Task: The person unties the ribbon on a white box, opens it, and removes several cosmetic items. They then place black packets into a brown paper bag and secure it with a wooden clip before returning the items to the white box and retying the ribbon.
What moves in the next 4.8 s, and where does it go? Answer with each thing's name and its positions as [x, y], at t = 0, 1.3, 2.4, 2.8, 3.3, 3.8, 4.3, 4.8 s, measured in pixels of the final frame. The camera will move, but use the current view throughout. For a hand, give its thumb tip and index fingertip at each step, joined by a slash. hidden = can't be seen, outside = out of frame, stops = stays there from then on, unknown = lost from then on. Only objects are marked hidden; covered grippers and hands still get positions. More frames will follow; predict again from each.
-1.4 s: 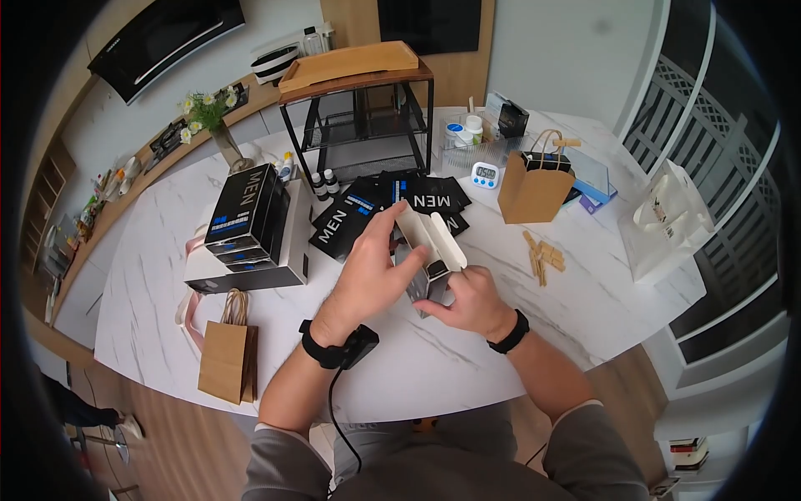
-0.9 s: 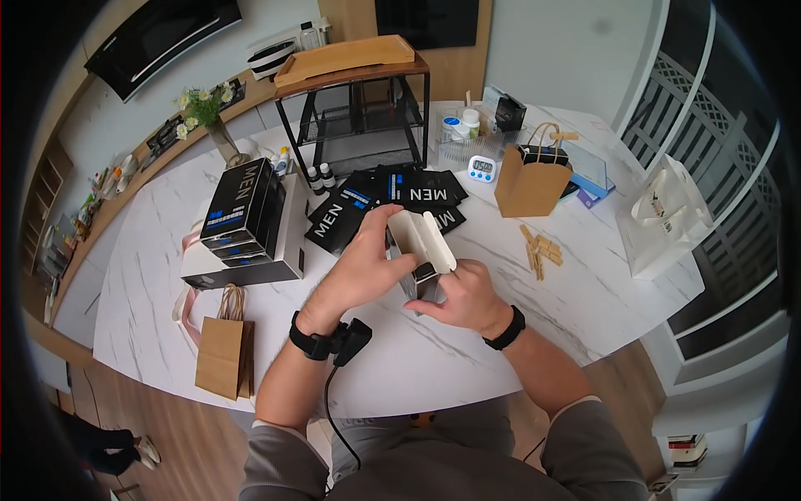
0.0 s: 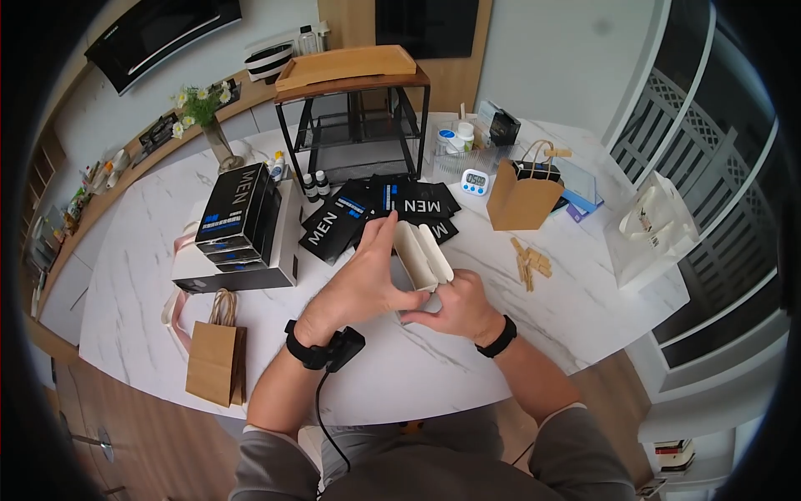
black MEN carton: [418, 266] [392, 274] [388, 285] [383, 325] [379, 309] [367, 281] [356, 287] [382, 319]
black MEN packet: [414, 200] [436, 186] hidden hidden hidden hidden hidden hidden
black MEN packet: [333, 225] [333, 225] [333, 225] [331, 227] [359, 217] [417, 218] [383, 252] hidden
left hand: [425, 301]/[390, 213] [410, 297]/[383, 217] [410, 311]/[411, 244] [393, 355]/[425, 289] [391, 335]/[408, 263] [387, 296]/[363, 206] [385, 299]/[366, 209] [387, 350]/[413, 288]
right hand: [410, 312]/[421, 285] [493, 183]/[473, 165] [418, 235]/[411, 200] [372, 236]/[338, 216] [391, 205]/[379, 200] [463, 211]/[447, 197] [424, 233]/[410, 205] [382, 238]/[352, 213]

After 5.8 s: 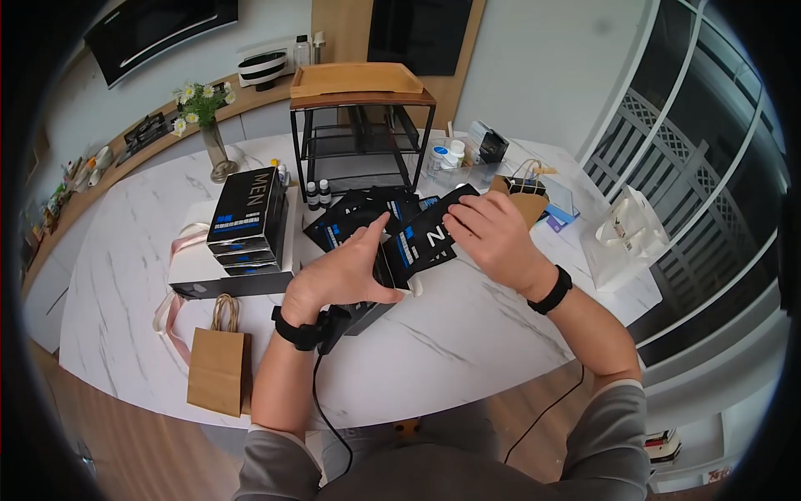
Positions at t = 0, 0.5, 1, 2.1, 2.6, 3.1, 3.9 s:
black MEN carton: [373, 288] [393, 296] [387, 288] [370, 289] [402, 298] [369, 270] [376, 286]
black MEN packet: [350, 227] [350, 227] [360, 235] [417, 256] hidden hidden hidden
black MEN packet: [422, 249] [422, 249] hidden hidden [415, 244] [431, 292] [433, 245]
left hand: [400, 302]/[381, 217] [402, 324]/[414, 263] [397, 312]/[403, 249] [387, 303]/[381, 219] [407, 327]/[411, 256] [385, 278]/[364, 212] [398, 298]/[387, 225]
right hand: [464, 235]/[454, 218] [432, 221]/[415, 190] [391, 245]/[387, 241] [453, 232]/[426, 211] [430, 277]/[408, 254] [453, 307]/[433, 294] [455, 254]/[443, 235]

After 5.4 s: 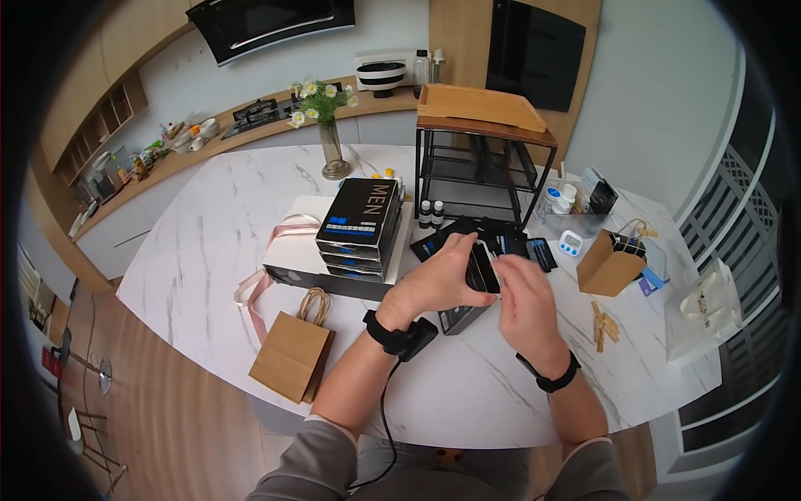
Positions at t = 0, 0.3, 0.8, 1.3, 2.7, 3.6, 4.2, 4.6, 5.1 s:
black MEN carton: [476, 283] [484, 282] [485, 279] [478, 284] [472, 283] [475, 283] [490, 267] [496, 274] [506, 269]
black MEN packet: hidden hidden hidden hidden hidden hidden [497, 246] [486, 242] [519, 241]
left hand: [490, 301]/[470, 233] [494, 302]/[478, 238] [493, 302]/[481, 241] [490, 303]/[488, 253] [491, 304]/[477, 231] [486, 306]/[472, 238] [483, 309]/[483, 222] [485, 320]/[495, 228] [500, 319]/[498, 221]
right hand: [504, 294]/[494, 271] [369, 359]/[301, 297] [353, 302]/[316, 237] [389, 47]/outside [503, 298]/[493, 269] [508, 301]/[501, 270] [494, 275]/[485, 255] [494, 281]/[492, 280] [539, 249]/[543, 243]

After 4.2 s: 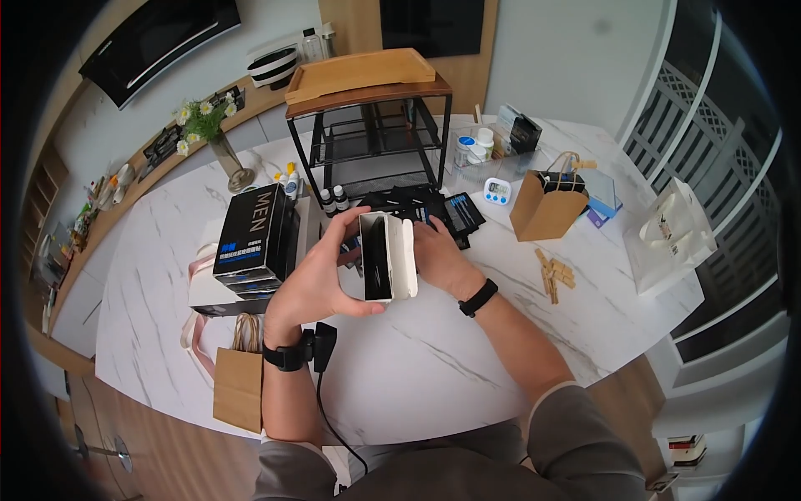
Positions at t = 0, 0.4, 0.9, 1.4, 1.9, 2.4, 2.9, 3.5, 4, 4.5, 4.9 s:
black MEN carton: [383, 258] [389, 267] [397, 259] [404, 262] [386, 276] [387, 283] [402, 294] [385, 278] [378, 278] [379, 272] [377, 267]
black MEN packet: [408, 218] [397, 216] [425, 210] [433, 206] [466, 192] [437, 235] hidden hidden hidden hidden hidden
black MEN packet: hidden hidden hidden hidden [386, 221] [386, 221] [386, 221] [403, 227] [415, 225] [380, 251] hidden
left hand: [385, 309]/[365, 207] [389, 322]/[377, 212] [403, 318]/[377, 205] [411, 317]/[387, 210] [399, 314]/[378, 225] [402, 317]/[386, 234] [406, 328]/[399, 243] [394, 315]/[377, 233] [399, 298]/[362, 223] [396, 293]/[361, 225] [395, 292]/[358, 219]
right hand: [414, 250]/[397, 232] [417, 255]/[415, 254] [451, 213]/[454, 206] [453, 204]/[459, 198] [487, 199]/[479, 188] [472, 236]/[454, 226] [462, 220]/[439, 173] [425, 250]/[417, 242] [454, 217]/[441, 208] [438, 224]/[419, 186] [426, 249]/[411, 230]

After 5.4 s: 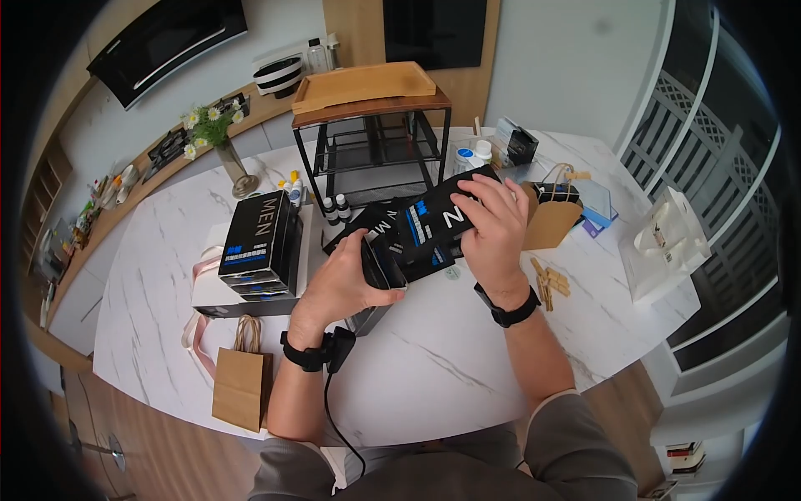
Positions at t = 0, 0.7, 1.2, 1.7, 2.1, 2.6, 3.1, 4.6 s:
black MEN carton: [378, 278] [387, 282] [389, 277] [402, 286] stops
black MEN packet: [444, 212] [410, 235] [396, 261] hidden hidden hidden hidden hidden
left hand: [399, 298]/[361, 230] [409, 307]/[376, 233] [409, 299]/[377, 226] [410, 326]/[394, 247] [411, 324]/[394, 243] [415, 325]/[394, 243] [411, 328]/[396, 245] [420, 321]/[403, 237]
right hand: [475, 217]/[459, 200] [414, 259]/[403, 240] [416, 267]/[389, 249] [427, 260]/[398, 247] [425, 279]/[407, 278] [423, 289]/[403, 285] [432, 285]/[408, 233] [417, 286]/[402, 253]

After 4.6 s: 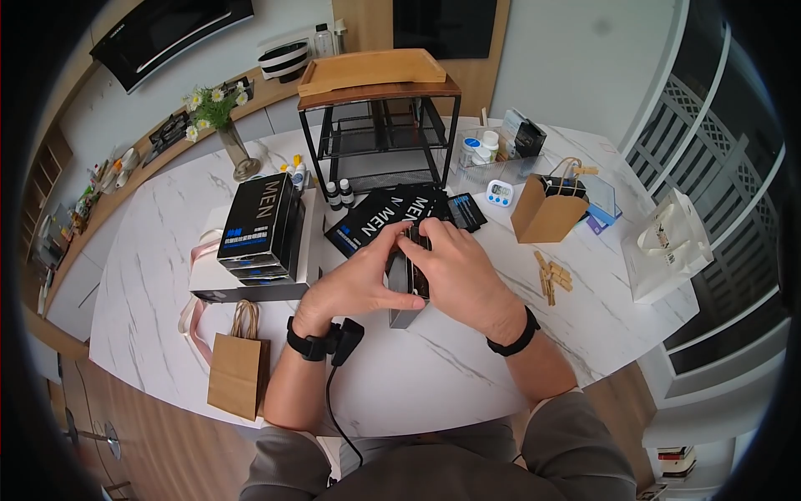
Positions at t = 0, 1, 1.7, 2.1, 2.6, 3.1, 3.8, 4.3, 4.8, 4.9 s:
black MEN carton: [409, 276] [408, 277] [431, 302] [425, 292] [417, 261] [428, 292] [412, 255] [405, 263] stops
left hand: [424, 310]/[409, 224] [418, 317]/[405, 225] [418, 323]/[422, 273] [403, 303]/[409, 265] [393, 278]/[397, 246] [397, 321]/[409, 286] [393, 297]/[390, 257] [290, 339]/[274, 317] [253, 334]/[214, 308] [257, 355]/[206, 320]
right hand: [422, 274]/[408, 240] [410, 274]/[410, 246] [462, 311]/[461, 261] [507, 309]/[504, 297] [477, 274]/[481, 279] stops

